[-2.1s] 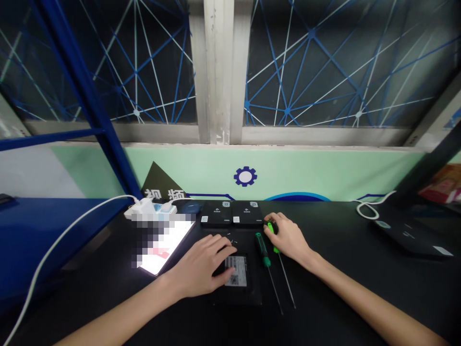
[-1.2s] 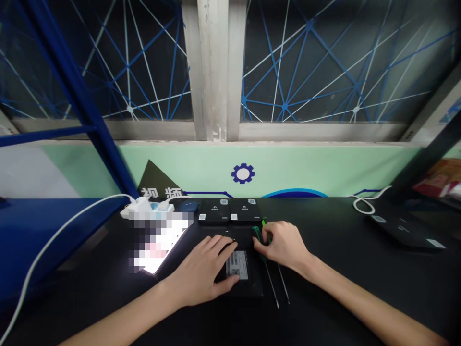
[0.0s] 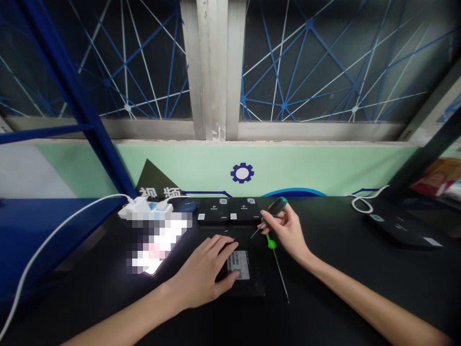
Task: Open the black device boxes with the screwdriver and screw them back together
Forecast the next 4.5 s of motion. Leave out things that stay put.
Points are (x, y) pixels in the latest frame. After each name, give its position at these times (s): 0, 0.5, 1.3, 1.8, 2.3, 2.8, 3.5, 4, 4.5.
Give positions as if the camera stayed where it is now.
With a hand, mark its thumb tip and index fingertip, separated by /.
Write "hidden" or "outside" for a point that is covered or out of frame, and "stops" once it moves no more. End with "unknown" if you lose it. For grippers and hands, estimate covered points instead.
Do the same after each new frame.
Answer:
dark green-handled screwdriver: (268, 216) (250, 214) (250, 212) (254, 213) (254, 213) (254, 216) (255, 217) (257, 210) (257, 213)
left hand: (237, 273)/(242, 247) (241, 305)/(240, 246) (241, 303)/(238, 243) (236, 301)/(238, 240) (237, 304)/(238, 239) (233, 309)/(242, 244) (236, 311)/(241, 247) (237, 303)/(240, 242) (237, 305)/(240, 243)
right hand: (263, 213)/(272, 212) (240, 211)/(247, 205) (239, 185)/(252, 197) (246, 186)/(256, 194) (247, 191)/(256, 196) (245, 192)/(254, 197) (242, 187)/(253, 196) (248, 178)/(258, 192) (247, 180)/(257, 193)

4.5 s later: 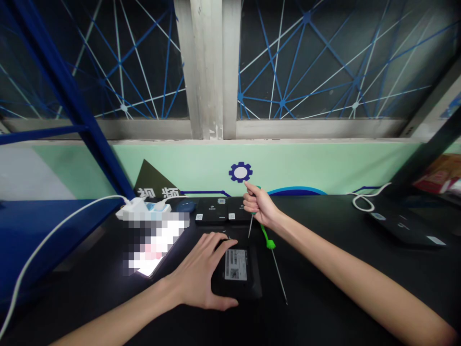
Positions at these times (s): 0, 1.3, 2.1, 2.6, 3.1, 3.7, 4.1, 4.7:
dark green-handled screwdriver: (253, 213) (253, 218) (282, 230) (284, 244) (279, 256) stops
lime green-handled screwdriver: (271, 244) (271, 244) (271, 244) (271, 244) (271, 244) (269, 246) (263, 253) (263, 254)
left hand: (233, 307)/(238, 244) (233, 314)/(238, 240) (234, 281)/(238, 245) (220, 245)/(226, 243) (218, 246)/(222, 244) stops
right hand: (244, 180)/(255, 193) (239, 190)/(249, 198) (265, 197)/(272, 210) (265, 214)/(276, 222) (266, 213)/(273, 221) (259, 220)/(268, 223) (256, 223)/(266, 228) (257, 217)/(264, 222)

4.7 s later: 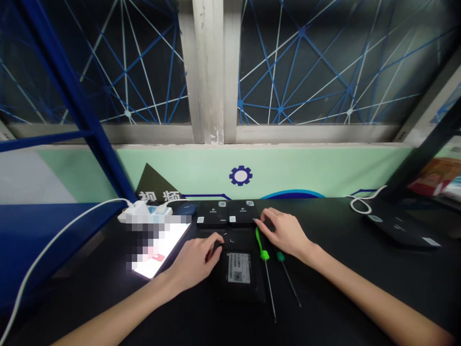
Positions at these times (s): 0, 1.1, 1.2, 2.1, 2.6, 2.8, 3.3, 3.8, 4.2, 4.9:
black box cover with white label: (241, 270) (240, 269) (241, 269) (237, 213) (234, 217) stops
left hand: (221, 248)/(223, 247) (216, 244)/(205, 256) (215, 244)/(205, 256) (216, 246)/(203, 260) (216, 246)/(205, 264) (217, 247)/(206, 264) (215, 249)/(206, 264) (215, 249)/(207, 263) (215, 247)/(209, 259) (211, 244)/(207, 256)
right hand: (258, 220)/(264, 225) (253, 305)/(240, 251) (254, 303)/(242, 252) (237, 227)/(250, 212) (236, 227)/(249, 216) (250, 231)/(255, 230) (256, 262)/(253, 263) (258, 265)/(253, 267) (255, 262)/(251, 265) (253, 258)/(255, 260)

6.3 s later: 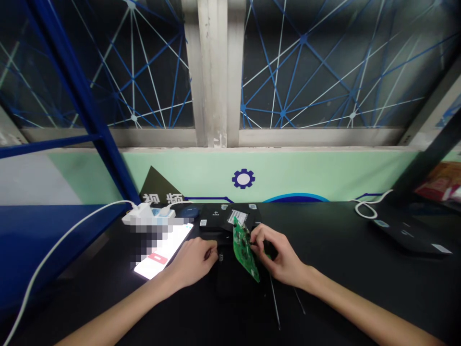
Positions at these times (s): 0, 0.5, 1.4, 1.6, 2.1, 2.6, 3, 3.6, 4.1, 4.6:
green circuit board: (246, 250) (238, 268) (239, 269) stops
left hand: (212, 252)/(207, 262) (213, 251)/(208, 263) (212, 251)/(208, 263) (214, 250)/(207, 263) (214, 250)/(208, 264) (215, 250)/(208, 264) (216, 250)/(209, 262) (222, 248)/(206, 261) (212, 231)/(199, 247) (214, 231)/(203, 244)
right hand: (257, 248)/(266, 254) (254, 261)/(255, 266) (256, 261)/(257, 266) (257, 261)/(257, 266) (259, 264)/(258, 265) stops

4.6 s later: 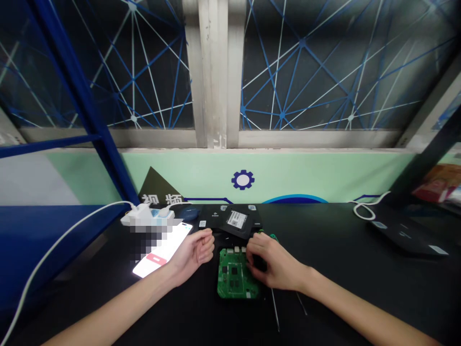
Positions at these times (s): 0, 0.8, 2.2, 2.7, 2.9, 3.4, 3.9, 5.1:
black box cover with white label: (237, 222) (237, 222) (235, 223) (235, 221) (235, 221) (247, 231) (241, 259) (240, 269)
right hand: (257, 266)/(256, 267) (251, 260)/(254, 261) (241, 233)/(240, 217) (232, 236)/(234, 207) (231, 235)/(235, 206) (247, 248)/(250, 220) (248, 289)/(244, 249) (246, 312)/(243, 266)

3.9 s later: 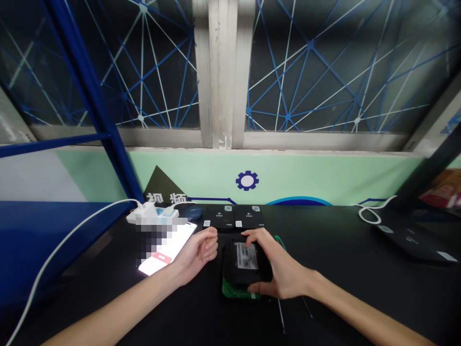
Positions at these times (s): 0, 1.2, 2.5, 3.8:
black box cover with white label: (247, 259) (247, 269) stops
right hand: (254, 289)/(250, 250) (252, 312)/(249, 267) (253, 315)/(246, 265) (253, 314)/(233, 266)

